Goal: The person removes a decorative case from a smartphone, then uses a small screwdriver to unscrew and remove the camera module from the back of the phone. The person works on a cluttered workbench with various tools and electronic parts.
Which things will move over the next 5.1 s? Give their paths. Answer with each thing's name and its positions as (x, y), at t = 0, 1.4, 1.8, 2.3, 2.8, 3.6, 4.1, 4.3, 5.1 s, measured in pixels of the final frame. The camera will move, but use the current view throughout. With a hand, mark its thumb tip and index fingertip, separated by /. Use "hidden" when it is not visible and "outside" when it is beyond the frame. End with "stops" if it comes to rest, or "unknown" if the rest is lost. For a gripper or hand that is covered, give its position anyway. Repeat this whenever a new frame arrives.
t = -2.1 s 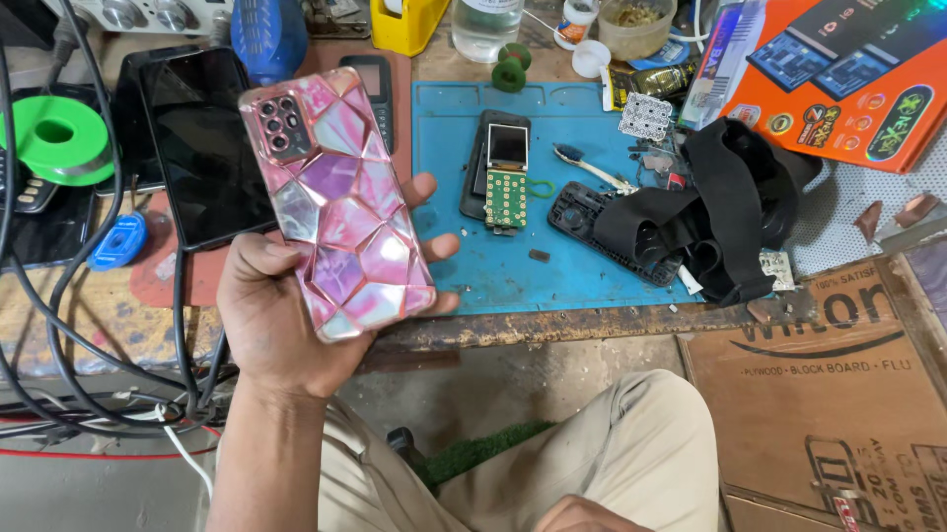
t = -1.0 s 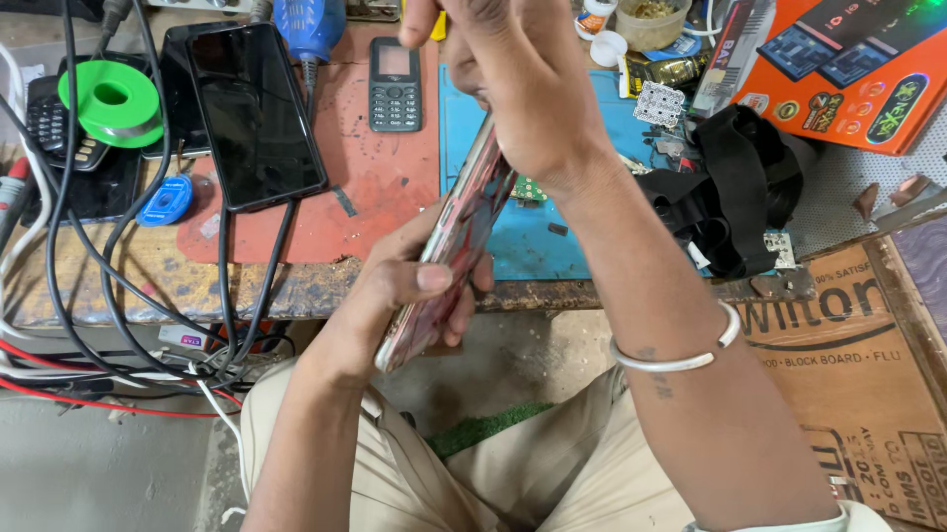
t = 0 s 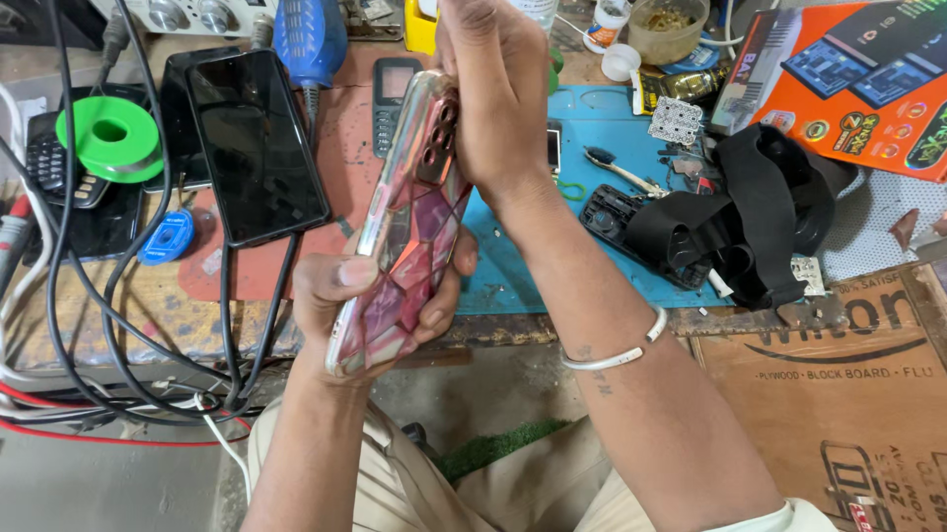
pink geometric phone case: (402, 229) (308, 227) (303, 226) (306, 227) (313, 228) (356, 205) (370, 206) (369, 206) (367, 192)
blue-purple Oppo smartphone: (400, 229) (308, 227) (303, 226) (306, 227) (313, 228) (358, 205) (373, 206) (372, 205) (370, 191)
opened keypad phone with green circuit board: (553, 155) (527, 139) (546, 144) (652, 199) (651, 187) (622, 155) stops
black camera lens cover: (438, 136) (271, 130) (269, 131) (268, 128) (274, 131) (287, 147) (314, 163) (311, 163) (297, 140)
white toothbrush with dark bristles: (623, 171) (623, 171) (623, 171) (623, 171) (642, 131) (671, 122) stops
left hand: (348, 272)/(454, 211) (209, 237)/(350, 211) (206, 239)/(346, 203) (206, 240)/(349, 216) (219, 234)/(350, 206) (247, 203)/(388, 129) (389, 245)/(408, 150) (385, 248)/(413, 148) (374, 224)/(394, 171)
right hand: outside/(458, 78) (510, 173)/(568, 112) (529, 162)/(583, 104) (642, 247)/(681, 175) (659, 235)/(673, 182) (466, 278)/(485, 233) (464, 288)/(484, 208) (465, 287)/(480, 206) (456, 284)/(492, 223)

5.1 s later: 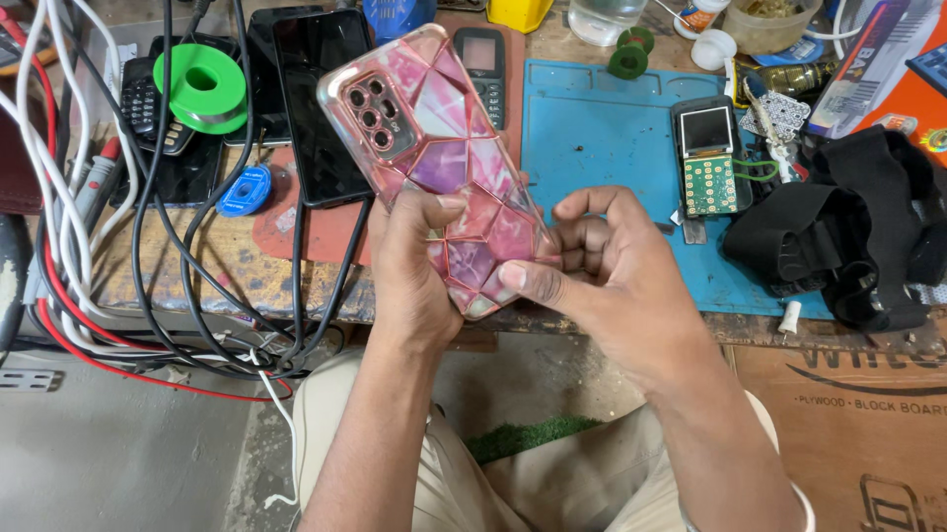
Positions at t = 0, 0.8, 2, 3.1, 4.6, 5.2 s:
pink geometric phone case: (440, 171) (427, 166) (615, 157) (570, 205) stops
blue-purple Oppo smartphone: (440, 171) (430, 166) (416, 199) (377, 222) (319, 160) (376, 212)
phone back panel, blue-purple with grey inside: hidden hidden (415, 196) (378, 221) (315, 155) (370, 209)
black camera lens cover: (376, 112) (353, 116) (355, 136) (318, 156) (322, 152) (334, 152)
left hand: (441, 205)/(465, 154) (315, 164)/(396, 112) (314, 176)/(429, 126) (301, 196)/(391, 160) (291, 236)/(418, 224) (288, 206)/(424, 206)
right hand: (517, 275)/(558, 216) (497, 271)/(522, 227) (675, 214)/(709, 209) (486, 343)/(492, 316) (319, 206)/(351, 144) (426, 318)/(465, 228)

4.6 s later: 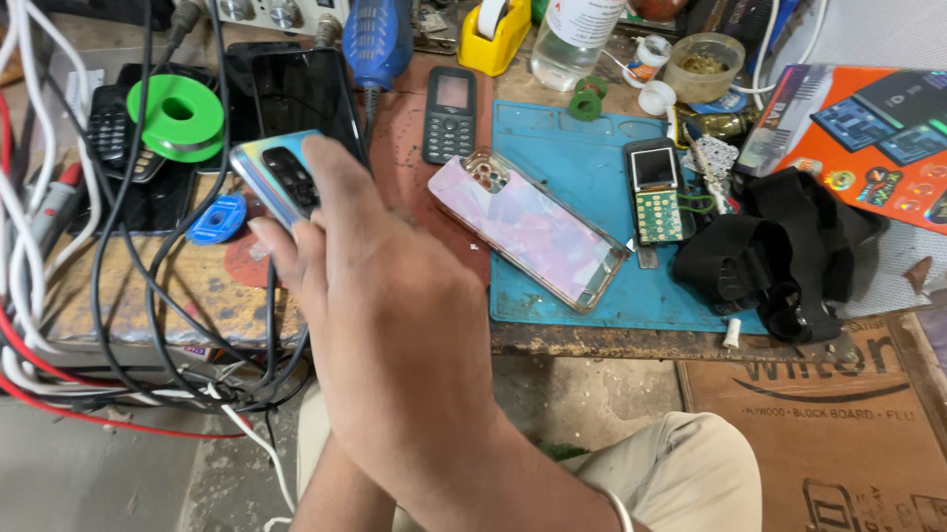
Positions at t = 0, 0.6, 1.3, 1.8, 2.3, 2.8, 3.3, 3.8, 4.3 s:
pink geometric phone case: (528, 232) (528, 232) (528, 232) (528, 232) (528, 232) (489, 231) (573, 180) stops
blue-purple Oppo smartphone: (289, 185) (348, 236) (327, 176) (371, 240) (388, 247) (388, 244) (345, 254) (167, 397) (374, 343)
phone back panel, blue-purple with grey inside: (289, 180) (349, 233) (333, 160) (384, 162) (558, 144) (537, 214) (580, 172) stops
black camera lens cover: (291, 177) (308, 177) (335, 163) (330, 162) (319, 182) (313, 185) (253, 230) (44, 430) (285, 330)
left hand: (254, 259)/(385, 247) (254, 229)/(391, 230) (341, 235)/(407, 225) (341, 226)/(405, 188) (327, 236)/(401, 150) (324, 237)/(401, 134) (285, 276)/(321, 160) (113, 428)/(151, 281) (324, 377)/(401, 254)
right hand: (290, 230)/(325, 171) (395, 339)/(435, 252) (318, 201)/(326, 90) (423, 215)/(426, 116) (620, 185)/(631, 145) (530, 288)/(585, 186) (569, 240)/(580, 193) (444, 304)/(487, 215) (427, 463)/(446, 294)

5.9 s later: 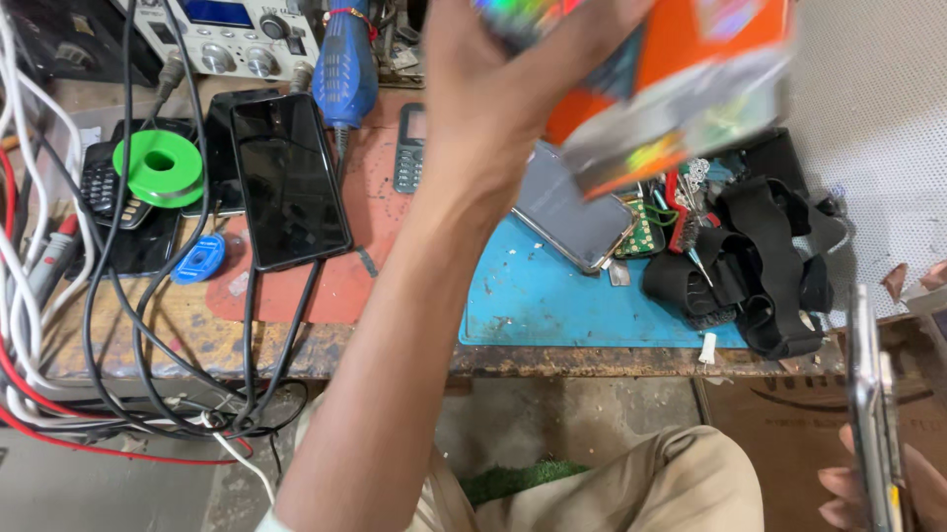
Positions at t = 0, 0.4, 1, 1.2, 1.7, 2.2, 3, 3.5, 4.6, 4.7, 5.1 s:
blue-purple Oppo smartphone: (876, 421) (728, 396) (629, 398) (554, 353) (430, 281) (425, 267) stops
orange battery box: hidden (417, 252) (407, 290) (410, 293) (447, 270) stops
small white screwdriver: hidden hidden hidden hidden hidden hidden hidden hidden (501, 253) (500, 243) (557, 317)
black camera lens cover: hidden (716, 334) (573, 337) (488, 313) (363, 288) (361, 277) stops
right hand: (837, 485)/(837, 429) (799, 428)/(785, 380) (650, 475)/(704, 360) (583, 433)/(629, 324) (498, 333)/(496, 198) (765, 203)/(780, 188) (781, 10)/outside unknown

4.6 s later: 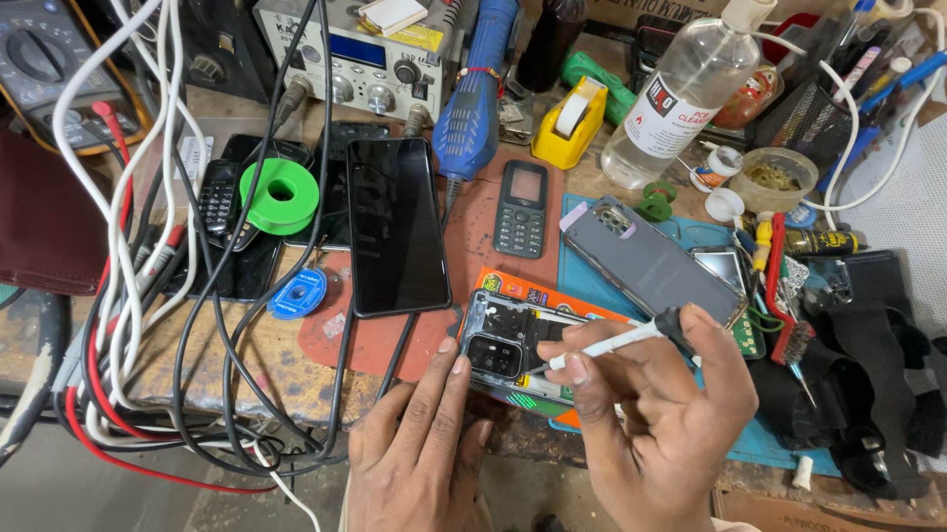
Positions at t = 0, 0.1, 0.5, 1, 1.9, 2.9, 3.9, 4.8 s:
small white screwdriver: (614, 341) (615, 332) (647, 409) (622, 446) (586, 462) (579, 462) (563, 458) (556, 451)
black camera lens cover: (494, 355) (494, 355) (494, 355) (494, 355) (494, 355) (494, 355) (501, 366) (521, 275)
left hand: (480, 429)/(456, 362) (481, 431)/(459, 363) (482, 428)/(457, 360) (480, 427)/(456, 359) (476, 424)/(456, 357) (509, 413)/(460, 301) (532, 415)/(504, 269) (504, 291)/(507, 264)
right hand: (579, 368)/(691, 310) (585, 359)/(702, 298) (617, 413)/(755, 402) (604, 435)/(681, 450) (572, 458)/(611, 461) (572, 472)/(603, 476) (555, 459)/(578, 469) (549, 457)/(572, 464)

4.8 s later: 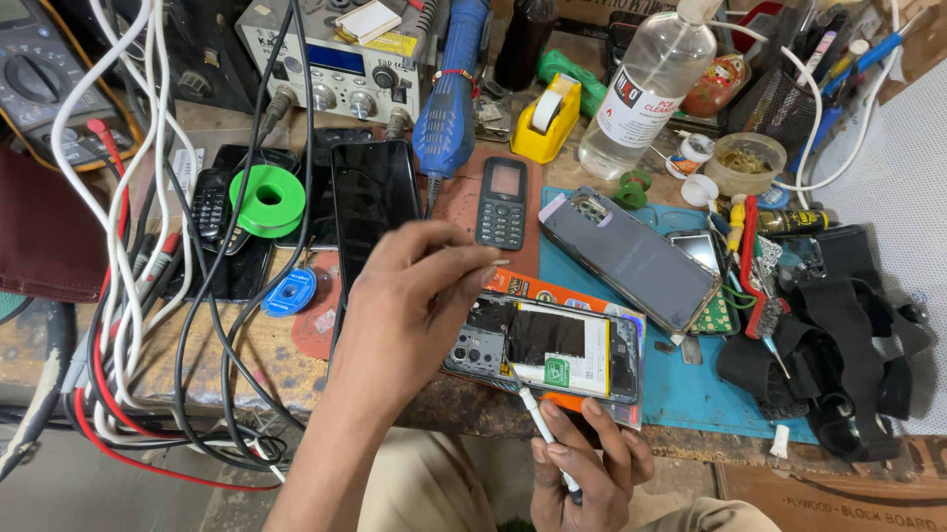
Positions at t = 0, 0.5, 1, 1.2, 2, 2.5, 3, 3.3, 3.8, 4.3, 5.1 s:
small white screwdriver: (546, 433) (559, 435) (698, 336) (625, 280) (576, 252) (581, 256) (577, 249) (578, 248) (785, 313) (733, 422) (695, 383)
black camera lens cover: (500, 267) (508, 227) stops
left hand: (484, 277)/(486, 252) (504, 250)/(506, 214) (486, 390)/(456, 331) (474, 380)/(459, 336) (523, 456)/(466, 368) (531, 465)/(466, 366) (534, 469)/(466, 364) (532, 468)/(468, 363) (530, 468)/(463, 370) (516, 469)/(442, 373) (510, 465)/(438, 369)
right hand: (540, 439)/(562, 444) (563, 445)/(585, 451) (685, 330)/(782, 333) (600, 276)/(688, 254) (544, 278)/(604, 217) (550, 273)/(609, 211) (545, 272)/(600, 215) (547, 271)/(606, 215) (766, 325)/(763, 314) (754, 437)/(790, 445) (876, 387)/(894, 377)

